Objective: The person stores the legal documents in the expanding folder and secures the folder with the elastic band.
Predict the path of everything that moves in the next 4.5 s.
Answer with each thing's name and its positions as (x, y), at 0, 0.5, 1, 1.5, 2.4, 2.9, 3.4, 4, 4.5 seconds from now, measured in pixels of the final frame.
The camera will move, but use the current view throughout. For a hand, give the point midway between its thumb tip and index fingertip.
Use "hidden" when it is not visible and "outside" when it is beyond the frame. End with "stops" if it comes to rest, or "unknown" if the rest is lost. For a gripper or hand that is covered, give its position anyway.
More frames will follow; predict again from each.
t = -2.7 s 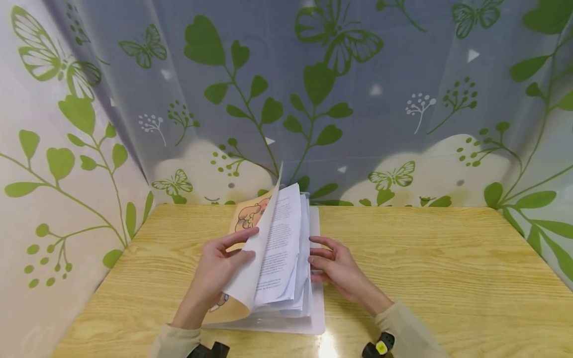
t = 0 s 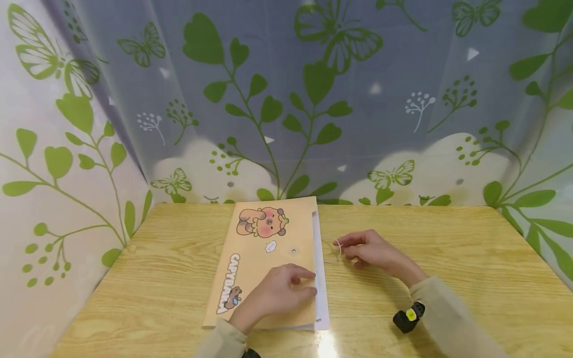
thin white elastic band: (337, 249) (326, 250) (309, 253) (300, 254) (293, 252) (292, 251) (291, 251) (292, 251) hidden
left hand: (314, 279) (300, 282) (286, 287) stops
right hand: (337, 245) (323, 244) (308, 247) (301, 249) (294, 247) stops

